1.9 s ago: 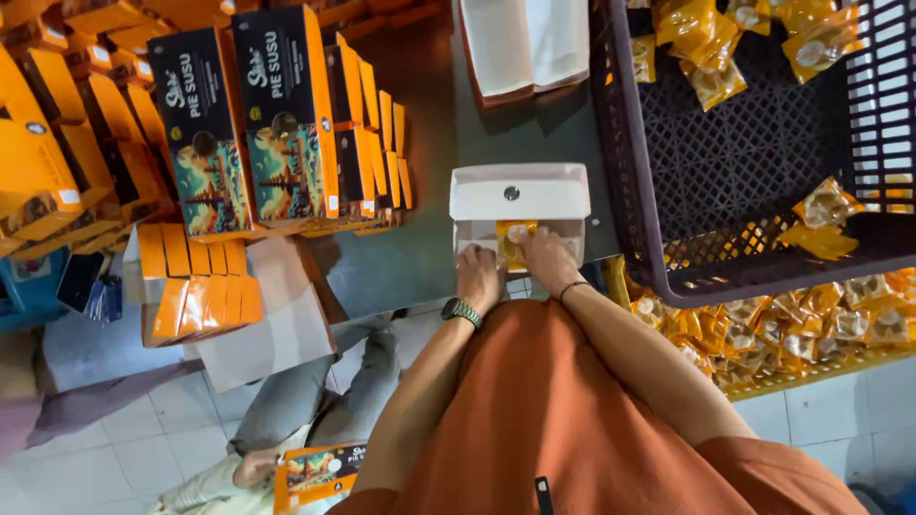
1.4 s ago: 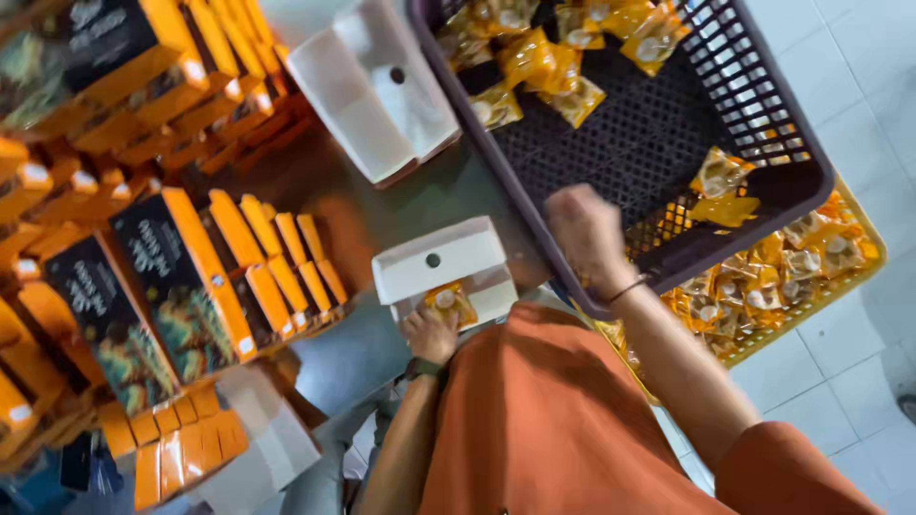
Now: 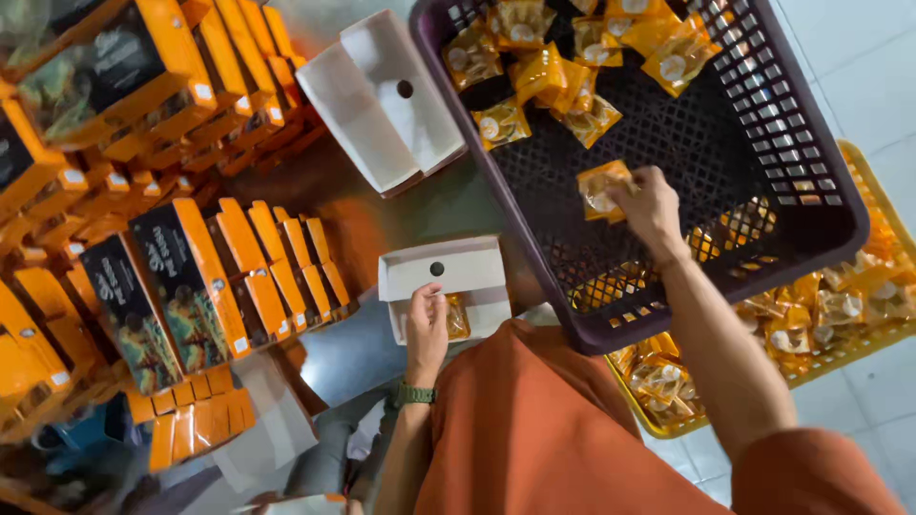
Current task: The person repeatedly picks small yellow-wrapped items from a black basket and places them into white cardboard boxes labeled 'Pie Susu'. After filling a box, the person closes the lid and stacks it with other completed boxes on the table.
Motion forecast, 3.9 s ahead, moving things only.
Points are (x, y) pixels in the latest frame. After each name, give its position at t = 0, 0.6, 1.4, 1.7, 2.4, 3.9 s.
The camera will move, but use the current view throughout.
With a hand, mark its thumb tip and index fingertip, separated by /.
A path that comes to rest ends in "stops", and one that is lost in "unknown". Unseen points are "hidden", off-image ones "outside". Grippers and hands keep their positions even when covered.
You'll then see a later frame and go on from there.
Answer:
Pie Susu box with white interior: (445, 290) (428, 298) (428, 298) (428, 298) (428, 298) (434, 293)
yellow-wrapped pie packet: (605, 190) (421, 301) (411, 326) (400, 312) (361, 370) (482, 308)
yellow-wrapped pie packet: hidden (395, 329) (379, 325) (355, 275) (353, 243) hidden
left hand: (442, 303)/(441, 293) (358, 308)/(378, 306) (390, 351)/(388, 338) (413, 336)/(411, 321) (347, 384)/(363, 377) (422, 325)/(406, 315)
right hand: (604, 195)/(632, 178) (441, 329)/(439, 293) (445, 308)/(437, 303) (390, 331)/(396, 310) (373, 247)/(362, 229) (487, 316)/(501, 303)

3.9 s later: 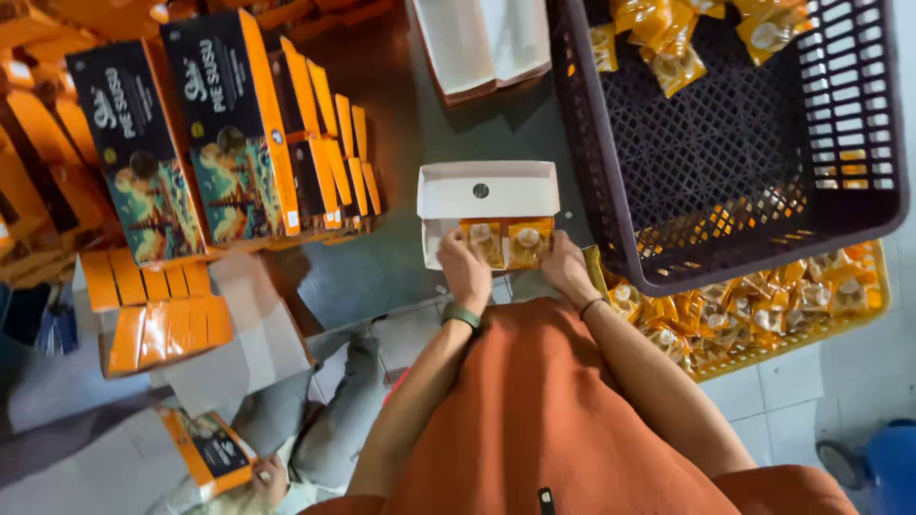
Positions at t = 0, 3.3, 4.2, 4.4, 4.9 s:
yellow-wrapped pie packet: hidden hidden (514, 168) (470, 193) (443, 222)
yellow-wrapped pie packet: hidden hidden (574, 199) (557, 189) (467, 248)
left hand: (475, 244)/(460, 231) (441, 296)/(419, 298) (502, 177)/(508, 169) (461, 191)/(477, 167) (412, 237)/(451, 208)

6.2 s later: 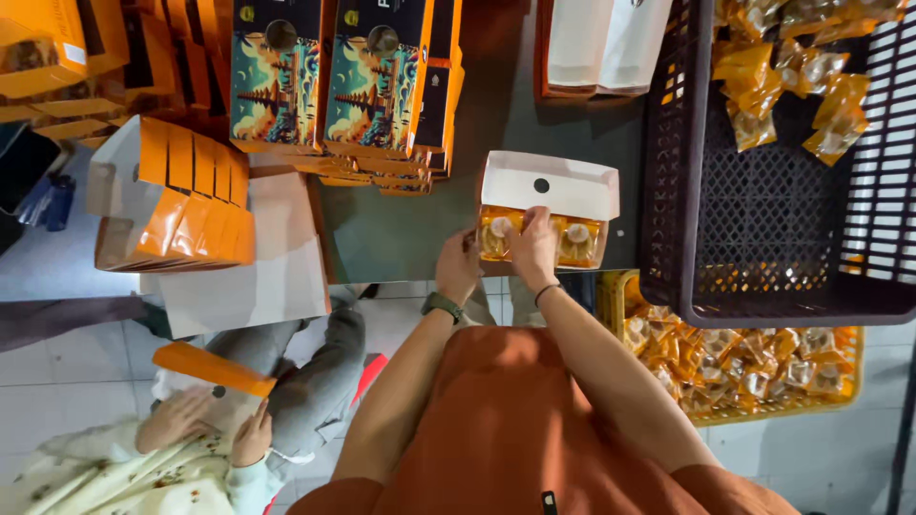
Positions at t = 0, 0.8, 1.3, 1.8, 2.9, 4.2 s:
Pie Susu box with white interior: (547, 212) (541, 200) (531, 208) (531, 225) (537, 220) outside
left hand: (480, 246)/(480, 235) (535, 246)/(523, 206) (461, 192)/(457, 212) (486, 221)/(497, 197) (494, 220)/(474, 220) (392, 100)/(335, 73)
right hand: (504, 236)/(530, 223) (548, 247)/(547, 219) (614, 192)/(589, 202) (566, 251)/(577, 201) (566, 254)/(589, 199) (389, 24)/outside

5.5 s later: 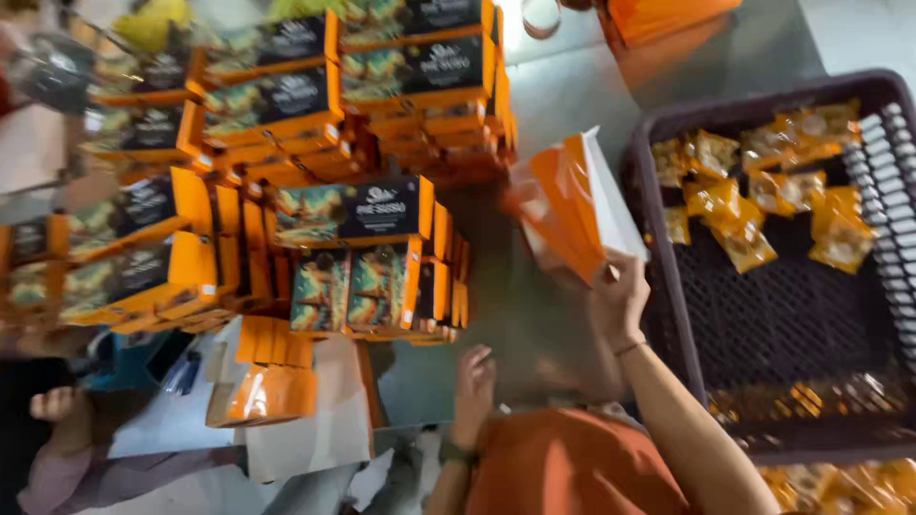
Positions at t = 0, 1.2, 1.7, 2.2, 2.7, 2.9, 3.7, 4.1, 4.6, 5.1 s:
Pie Susu box with white interior: (577, 205) (578, 348) stops
bunch of yellow-wrapped pie packets: (721, 207) (721, 207) (717, 223) (752, 295) (661, 313) (680, 326) (624, 334) (590, 356) (553, 371) (557, 377)
yellow-wrapped pie packet: hidden hidden hidden (804, 290) (751, 303) (735, 310) (677, 376) (753, 347) stops
left hand: (496, 371)/(486, 354) (502, 381)/(498, 372) (511, 411)/(505, 399) (687, 337)/(675, 316) (663, 322)/(645, 311) (652, 329)/(655, 301) (621, 331)/(624, 324) (567, 347)/(572, 342) (522, 381)/(513, 366) (552, 385)/(553, 367)
right hand: (603, 275)/(606, 271) (708, 282)/(702, 276) (722, 246)/(726, 219) (790, 313)/(788, 292) (749, 321)/(744, 309) (737, 336)/(731, 324) (682, 394)/(709, 336) (636, 369)/(649, 341) (549, 382)/(572, 368) (559, 370)/(571, 362)

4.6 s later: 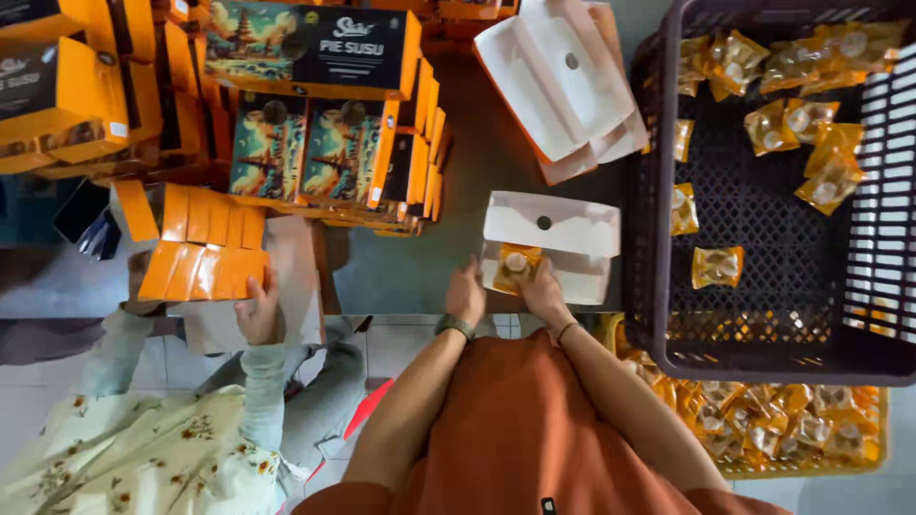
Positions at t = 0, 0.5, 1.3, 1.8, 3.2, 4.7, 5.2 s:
Pie Susu box with white interior: (550, 246) (547, 246) (532, 236) (532, 236) (533, 240) (530, 241) (523, 241)
bunch of yellow-wrapped pie packets: (517, 267) (521, 273) (513, 261) (507, 262) (487, 267) stops
yellow-wrapped pie packet: (683, 209) (683, 209) (728, 260) (726, 217) hidden hidden hidden
yellow-wrapped pie packet: (717, 266) (717, 266) (744, 268) (729, 216) (532, 269) (522, 267) (522, 267)
yellow-wrapped pie packet: (690, 64) (690, 64) (690, 64) (690, 64) (690, 64) (672, 191) (567, 264)
left hand: (485, 274)/(477, 259) (516, 280)/(520, 263) (520, 263)/(510, 247) (528, 260)/(494, 241) (562, 281)/(559, 245) (531, 279)/(520, 247) (514, 283)/(501, 243)
right hand: (512, 278)/(537, 267) (525, 267)/(538, 260) (731, 263)/(740, 289) (707, 223)/(743, 225) (650, 215)/(648, 205) (686, 202)/(685, 185) (572, 276)/(585, 259)

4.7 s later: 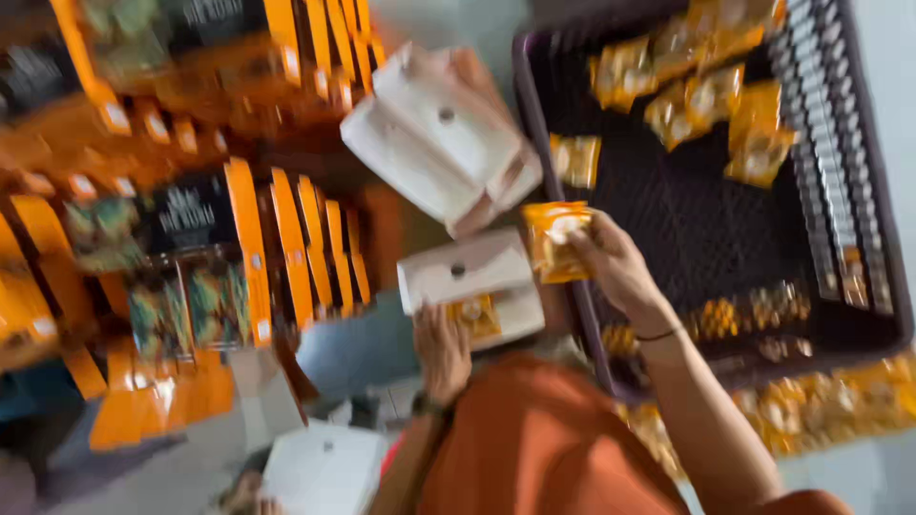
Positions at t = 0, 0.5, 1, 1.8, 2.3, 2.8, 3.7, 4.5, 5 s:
Pie Susu box with white interior: (471, 290) (462, 295) (462, 298) (476, 336) (456, 325) (204, 302) (201, 294) stops
yellow-wrapped pie packet: (558, 239) (499, 317) (501, 316) hidden hidden hidden hidden hidden hidden
left hand: (465, 343)/(443, 317) (453, 347)/(428, 313) (383, 345)/(389, 329) (458, 371)/(444, 323) (441, 365)/(399, 326) (166, 390)/(101, 386) (407, 333)/(384, 308) (351, 338)/(319, 311) (318, 380)/(317, 353)
right hand: (571, 250)/(571, 227) (505, 330)/(512, 310) (530, 283)/(530, 281) (490, 350)/(470, 329) (485, 375)/(468, 306) (246, 359)/(201, 326) (521, 331)/(519, 320) (519, 332)/(518, 321) (459, 318)/(457, 313)

